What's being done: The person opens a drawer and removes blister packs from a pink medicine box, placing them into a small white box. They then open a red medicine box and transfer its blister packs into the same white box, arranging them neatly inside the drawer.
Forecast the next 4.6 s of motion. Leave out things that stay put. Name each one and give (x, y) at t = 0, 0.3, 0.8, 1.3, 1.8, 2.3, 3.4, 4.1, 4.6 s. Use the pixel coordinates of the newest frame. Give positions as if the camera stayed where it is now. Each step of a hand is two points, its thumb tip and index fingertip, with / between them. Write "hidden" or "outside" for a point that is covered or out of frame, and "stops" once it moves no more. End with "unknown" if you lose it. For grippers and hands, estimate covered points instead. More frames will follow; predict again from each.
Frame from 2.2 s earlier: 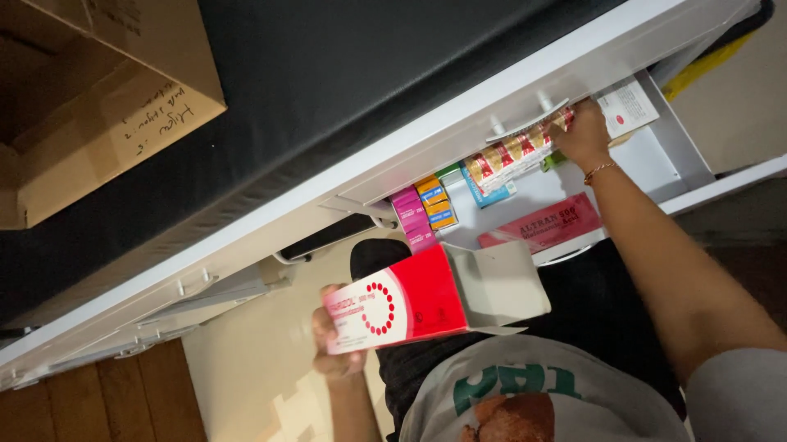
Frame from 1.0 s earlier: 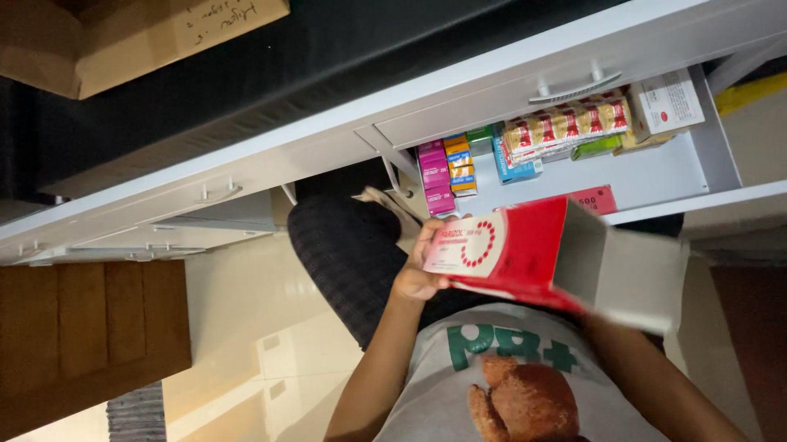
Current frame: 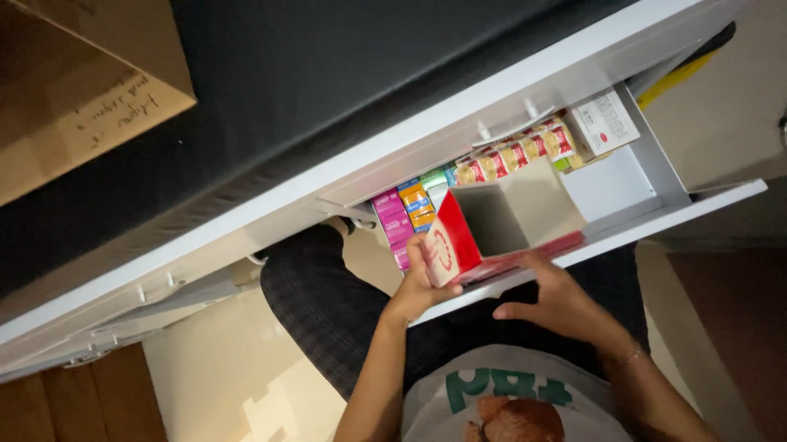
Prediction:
red and white medicine box: (477, 233) (496, 274) (487, 276) (489, 272) (482, 259) (486, 257) (488, 263) (486, 261) (471, 261)
red and gold blister strip: (514, 153) (514, 153) (514, 153) (514, 153) (514, 153) (514, 153) (511, 163) (545, 183) (587, 269)
left hand: (459, 289)/(426, 240) (470, 287)/(429, 245) (470, 324)/(445, 235) (460, 260)/(475, 249) (452, 249)/(469, 250) (468, 262)/(478, 252) (467, 270)/(475, 240) (467, 268)/(470, 241) (461, 269)/(467, 242)
right hand: (490, 319)/(501, 266) (493, 311)/(484, 274) (485, 314)/(483, 254) (498, 299)/(499, 234) (487, 277)/(502, 214) (499, 256)/(515, 206) (546, 165)/(543, 145) (583, 226)/(599, 181) (687, 279)/(663, 242)

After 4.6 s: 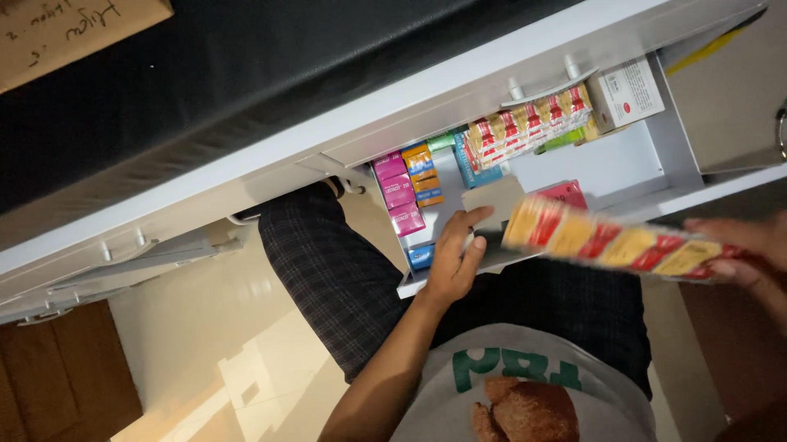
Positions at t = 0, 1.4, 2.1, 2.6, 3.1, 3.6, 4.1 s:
red and white medicine box: (494, 231) (496, 232) (505, 226) (505, 223) (516, 223) stops
red and gold blister strip: (621, 244) (501, 239) hidden hidden hidden hidden hidden
left hand: (484, 239)/(490, 211) (479, 238)/(491, 223) (514, 256)/(500, 237) (513, 251)/(494, 253) (517, 253)/(503, 255) stops
right hand: (720, 261)/(696, 221) (520, 255)/(490, 216) (521, 250)/(494, 219) (546, 246)/(501, 212) (570, 132)/(583, 109) (543, 117)/(587, 100) (550, 126)/(599, 91)

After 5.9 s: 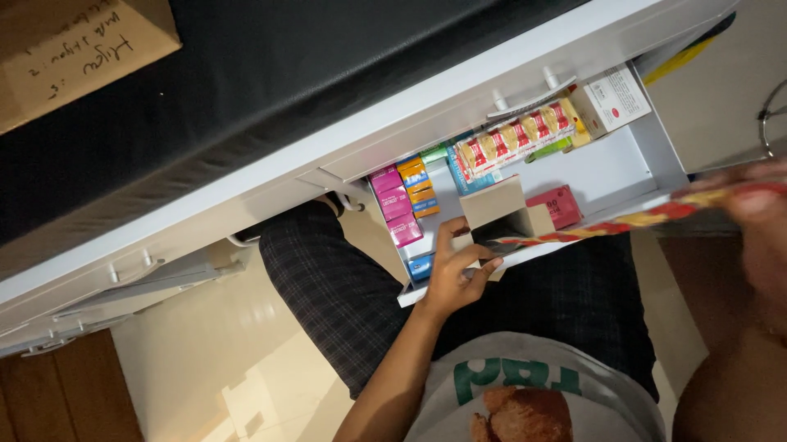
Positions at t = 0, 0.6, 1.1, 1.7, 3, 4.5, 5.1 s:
red and gold blister strip: (621, 222) (531, 231) (501, 247) (495, 256) stops
right hand: (734, 198)/(731, 172) (555, 230)/(547, 217) (520, 248)/(522, 260) (534, 250)/(518, 263) (528, 252)/(520, 255) (515, 237)/(507, 244) (510, 246)/(493, 227)

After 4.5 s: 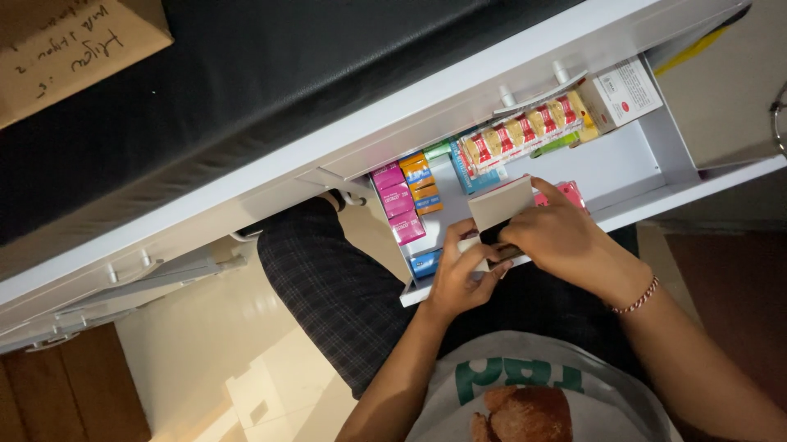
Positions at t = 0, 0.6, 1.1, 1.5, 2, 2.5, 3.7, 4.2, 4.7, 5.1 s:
red and gold blister strip: (521, 130) (521, 130) (521, 130) (521, 130) (522, 133) (527, 132) (641, 199) (564, 211) (536, 217) (535, 224)
right hand: (519, 235)/(511, 242) (514, 244)/(497, 225) (568, 221)/(541, 213) (567, 144)/(575, 124) (527, 152)/(544, 134) (544, 146)/(549, 120) (689, 182)/(683, 181) (617, 190)/(609, 185) (594, 196)/(603, 186) (608, 220)/(602, 198)

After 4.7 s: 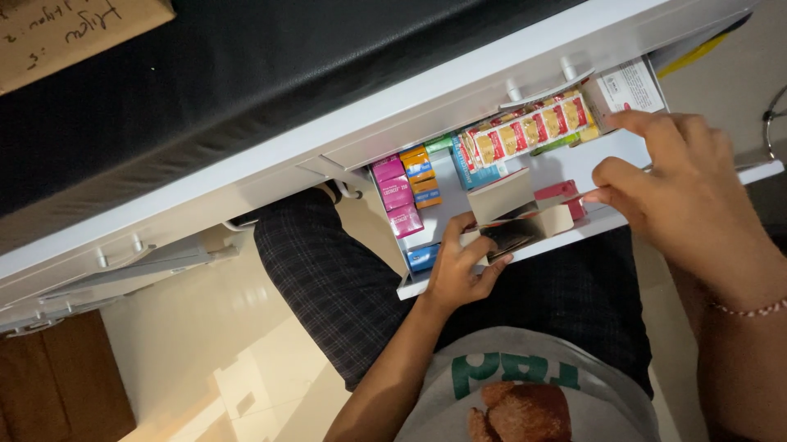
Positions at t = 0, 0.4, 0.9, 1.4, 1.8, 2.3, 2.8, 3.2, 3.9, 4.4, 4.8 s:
red and gold blister strip: (547, 206) (547, 213) (500, 224) (513, 218) (503, 235) (502, 247) (501, 248) (504, 248) hidden hidden hidden
right hand: (601, 193)/(610, 183) (614, 217)/(609, 195) (518, 203)/(532, 204) (566, 212)/(533, 196) (509, 235)/(503, 219) (507, 239)/(487, 222) (507, 242)/(492, 230) (511, 243)/(496, 240) (596, 175)/(596, 163) (558, 147)/(579, 125) (541, 139)/(585, 107)

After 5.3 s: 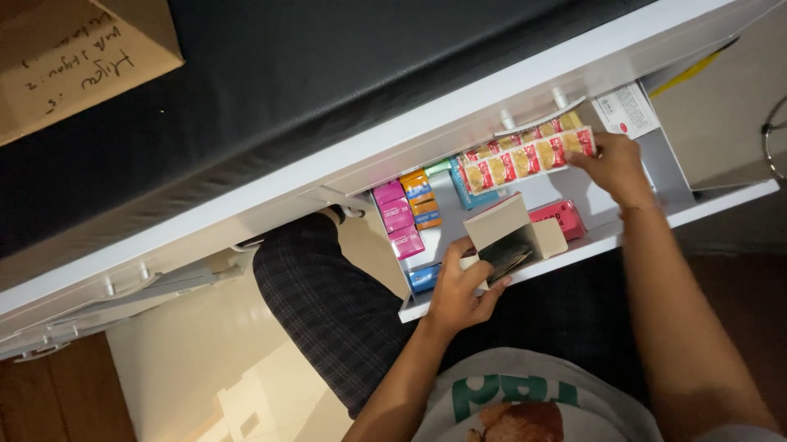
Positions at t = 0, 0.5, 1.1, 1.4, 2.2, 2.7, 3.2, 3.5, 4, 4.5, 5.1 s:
red and gold blister strip: (530, 160) (649, 186) (627, 212) (594, 219) (508, 260) (504, 266) (505, 269) (509, 268) hidden hidden hidden
right hand: (570, 160)/(580, 156) (732, 168)/(728, 159) (710, 195)/(711, 173) (648, 201)/(667, 189) (522, 257)/(515, 253) (517, 253)/(535, 270) (526, 255)/(534, 273) (546, 263)/(519, 247) (544, 271)/(513, 248) (533, 261)/(508, 241) (535, 267)/(522, 240)

